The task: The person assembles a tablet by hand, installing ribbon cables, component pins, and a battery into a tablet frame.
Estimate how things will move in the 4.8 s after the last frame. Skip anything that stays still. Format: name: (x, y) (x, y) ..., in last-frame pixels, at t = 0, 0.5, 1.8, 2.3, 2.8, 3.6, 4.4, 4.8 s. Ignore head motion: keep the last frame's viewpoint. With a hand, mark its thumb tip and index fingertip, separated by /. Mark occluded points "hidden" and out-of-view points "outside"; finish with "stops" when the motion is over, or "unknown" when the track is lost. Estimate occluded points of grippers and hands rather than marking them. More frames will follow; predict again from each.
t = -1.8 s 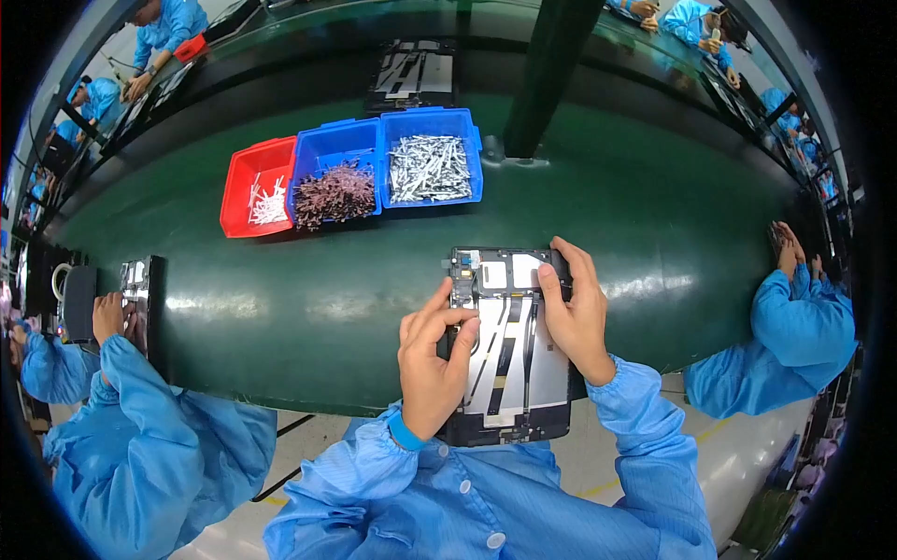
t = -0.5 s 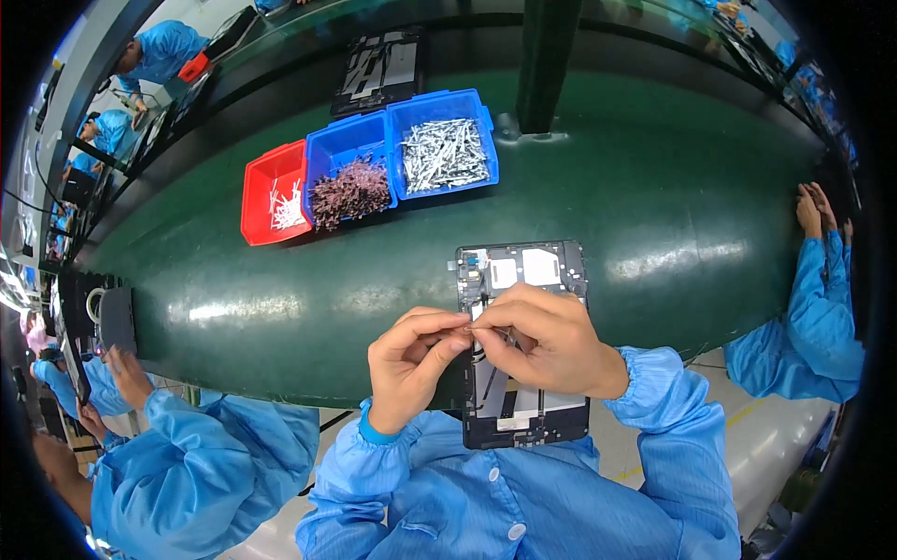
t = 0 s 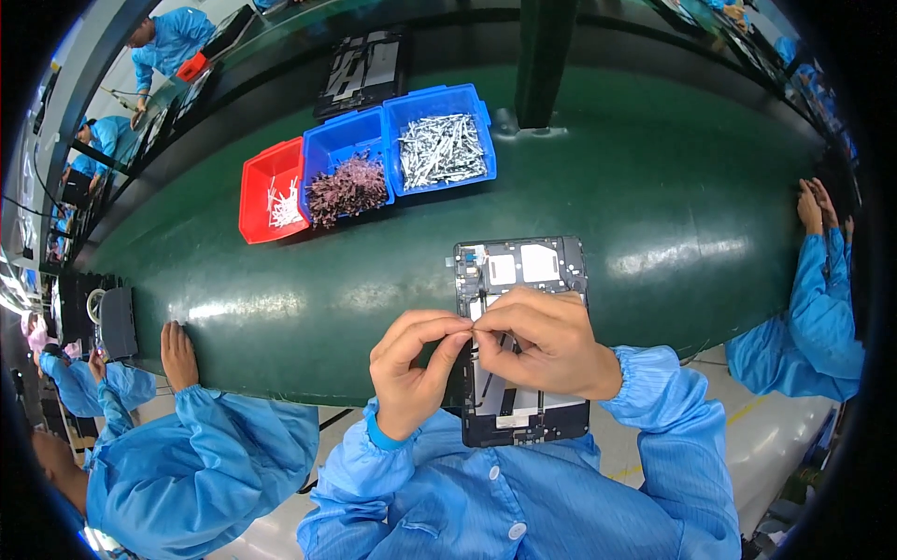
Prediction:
tiny brown ribbon cable: (472, 328) (473, 326) (462, 299) (465, 299) (468, 299) (482, 295) hidden hidden
left hand: (465, 335)/(462, 322) (467, 333)/(466, 319) (453, 303)/(450, 304) (457, 300)/(452, 303) (461, 301)/(456, 302) (467, 298)/(462, 300) (476, 291)/(463, 291) (475, 281)/(462, 287)
right hand: (486, 336)/(485, 327) (483, 336)/(485, 324) (482, 310)/(482, 300) (484, 310)/(486, 300) (488, 308)/(487, 298) (505, 302)/(506, 294) (480, 156)/(482, 154) (457, 148)/(453, 148)

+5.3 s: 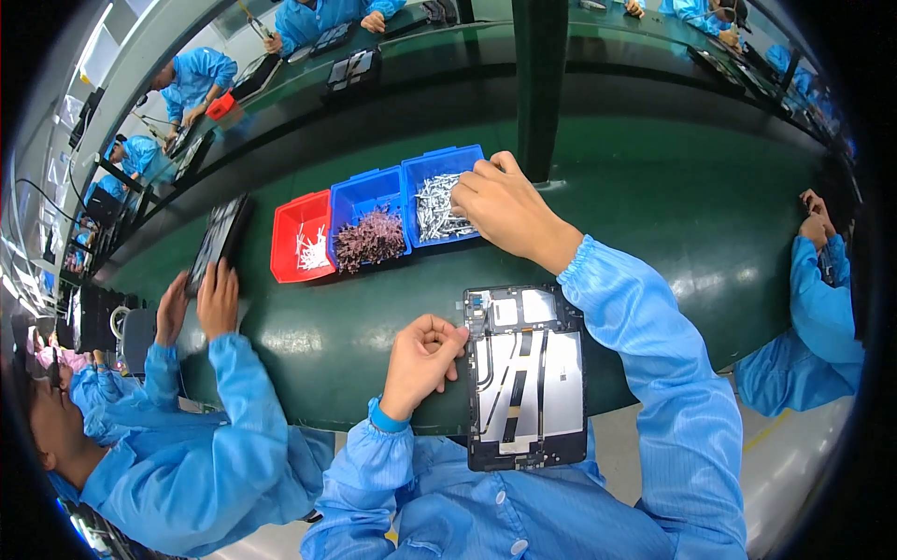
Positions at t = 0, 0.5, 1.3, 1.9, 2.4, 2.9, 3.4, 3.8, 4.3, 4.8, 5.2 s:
open tablet frame on black foam pad: (526, 378) (526, 378) (526, 378) (526, 378) (507, 375) (418, 297) (409, 309) (413, 307) (418, 310) (423, 310) (428, 312)
thin silver-white strip: hidden (458, 318) (491, 314) (539, 343) (541, 327) (512, 338) (440, 369) (441, 371) (446, 375) (452, 374) (459, 374)
left hand: (467, 330)/(455, 339) (443, 316)/(443, 314) (385, 286)/(391, 291) (437, 367)/(422, 331) (501, 363)/(500, 363) (444, 357)/(436, 355) (442, 350)/(431, 340) (443, 358)/(431, 340) (445, 358)/(429, 332) (441, 358)/(426, 330) (443, 353)/(434, 344)
right hand: (468, 207)/(468, 206) (472, 324)/(477, 323) (495, 318)/(497, 310) (543, 329)/(548, 329) (548, 320)/(553, 322) (521, 332)/(523, 325) (445, 369)/(449, 362) (446, 369)/(455, 369) (452, 374)/(463, 373) (458, 372)/(465, 371) (465, 352)/(465, 356)

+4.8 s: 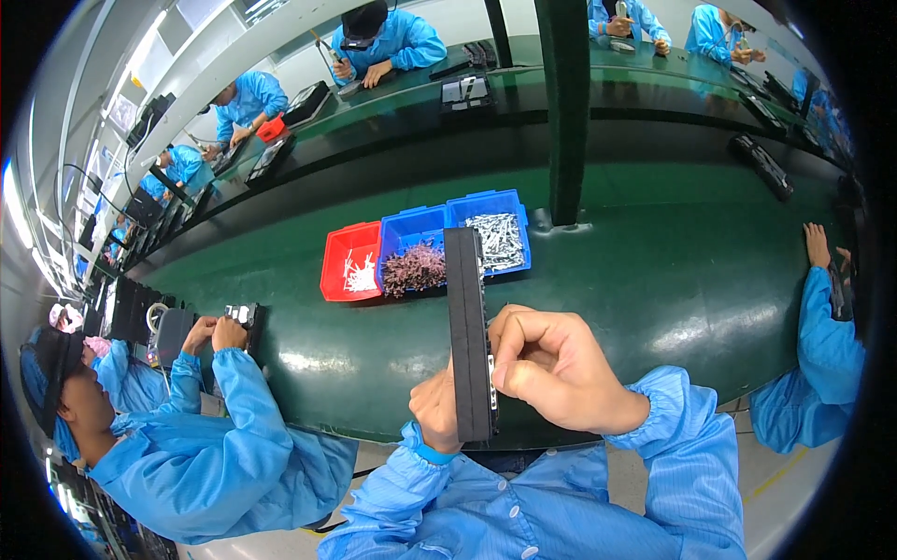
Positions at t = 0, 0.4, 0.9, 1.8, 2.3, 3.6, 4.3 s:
open tablet frame on black foam pad: (469, 335) (473, 337) (469, 332) (474, 331) (458, 334) (611, 226) (520, 159)
left hand: (481, 383)/(470, 355) (483, 378)/(475, 368) (495, 389)/(480, 373) (486, 379)/(462, 339) (479, 380)/(466, 361) (397, 264)/(392, 262) (389, 253)/(382, 256)
right hand: (497, 381)/(503, 381) (504, 365)/(504, 368) (497, 382)/(496, 345) (499, 389)/(495, 339) (533, 363)/(534, 311) (685, 238)/(676, 247) (621, 208)/(620, 192)

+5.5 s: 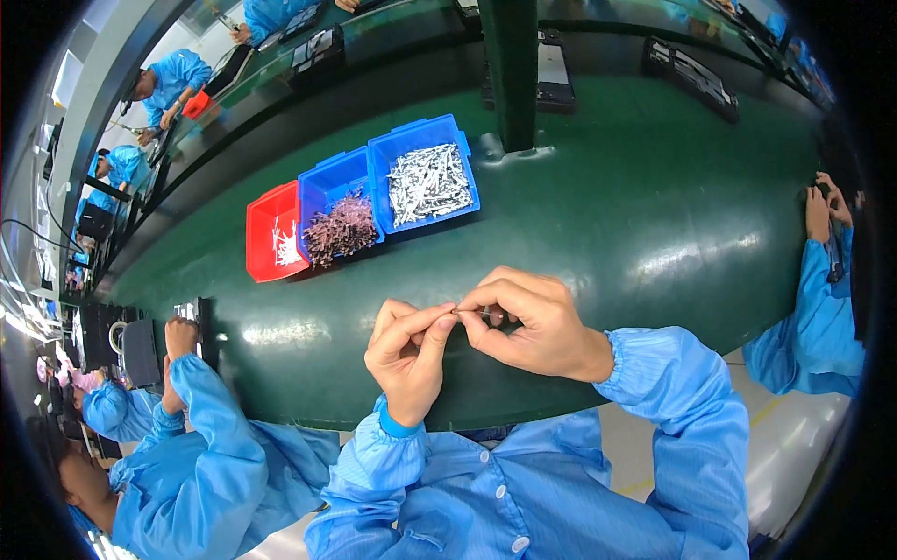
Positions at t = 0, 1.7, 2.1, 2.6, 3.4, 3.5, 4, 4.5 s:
open tablet frame on black foam pad: (691, 78) (661, 70) (639, 61) (628, 216) (561, 352) (553, 354) (527, 364) (527, 364)
tiny brown ribbon cable: (457, 311) (508, 309) (510, 306) (502, 316) (544, 338) (533, 339) (459, 348) (455, 352)
left hand: (453, 317)/(447, 303) (486, 319)/(487, 313) (493, 316)/(492, 311) (484, 324)/(484, 318) (537, 346)/(536, 336) (525, 348)/(522, 337) (451, 354)/(448, 344) (445, 357)/(440, 342)
right hand: (470, 315)/(470, 306) (702, 97)/(703, 101) (671, 83)/(671, 92) (625, 298)/(621, 306) (613, 314)/(633, 284) (598, 314)/(622, 283) (503, 371)/(496, 333) (475, 361)/(473, 350)

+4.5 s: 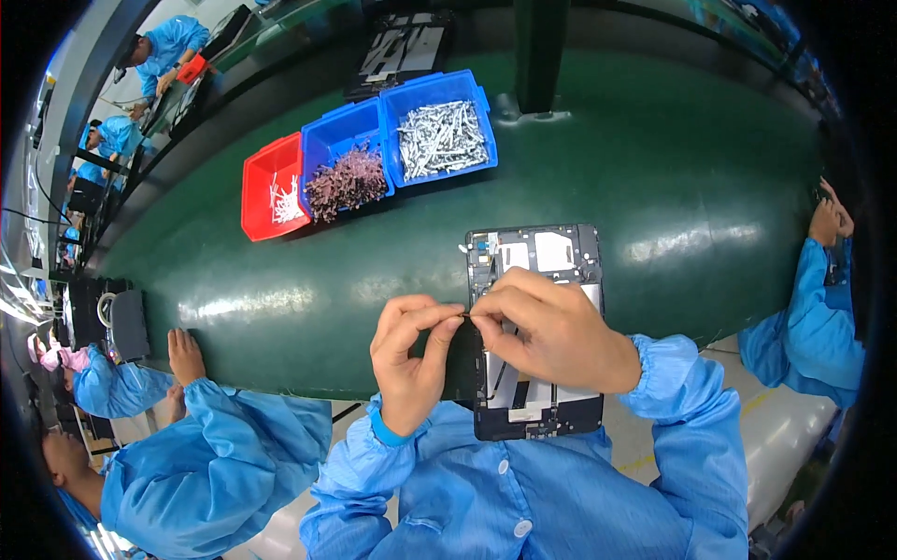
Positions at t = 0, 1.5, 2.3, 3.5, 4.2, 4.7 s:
tiny brown ribbon cable: (467, 315) (473, 296) (476, 299) hidden hidden hidden
thin silver-white strip: hidden hidden hidden hidden (469, 238) (472, 269)
left hand: (454, 321)/(451, 304) (465, 303)/(458, 298) (462, 299)/(461, 298) (477, 293)/(466, 291) (454, 281)/(440, 270) (468, 291)/(462, 287)
right hand: (489, 325)/(488, 313) (493, 305)/(498, 296) (493, 312)/(507, 300) (472, 146)/(476, 144) (479, 220)/(483, 213) (484, 273)/(479, 265)

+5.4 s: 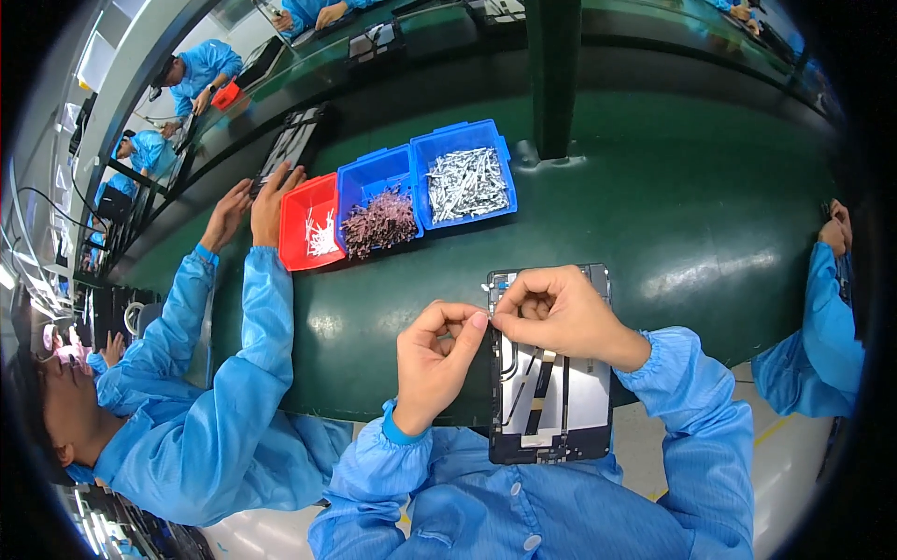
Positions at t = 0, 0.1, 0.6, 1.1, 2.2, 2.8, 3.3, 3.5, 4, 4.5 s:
open tablet frame on black foam pad: (551, 364) (551, 364) (551, 364) (551, 364) (446, 286) (442, 290) (443, 292) (443, 296) (449, 298) (453, 298)
thin silver-white strip: (491, 318) (489, 320) (523, 315) (581, 309) (474, 374) (458, 371) (464, 372) (467, 371) (470, 374) (479, 376)
left hand: (485, 322)/(483, 314) (480, 323)/(481, 319) (340, 258)/(349, 256) (417, 323)/(402, 294) (475, 350)/(463, 331) (474, 350)/(462, 330) (473, 349)/(457, 327) (474, 348)/(458, 325) (471, 348)/(451, 318) (469, 347)/(452, 312)
right hand: (501, 325)/(505, 325) (504, 328)/(506, 324) (529, 318)/(529, 311) (586, 309)/(592, 309) (486, 373)/(497, 367) (465, 367)/(475, 367) (470, 371)/(488, 370) (474, 368)/(491, 371) (478, 372)/(495, 371) (482, 353)/(487, 345)

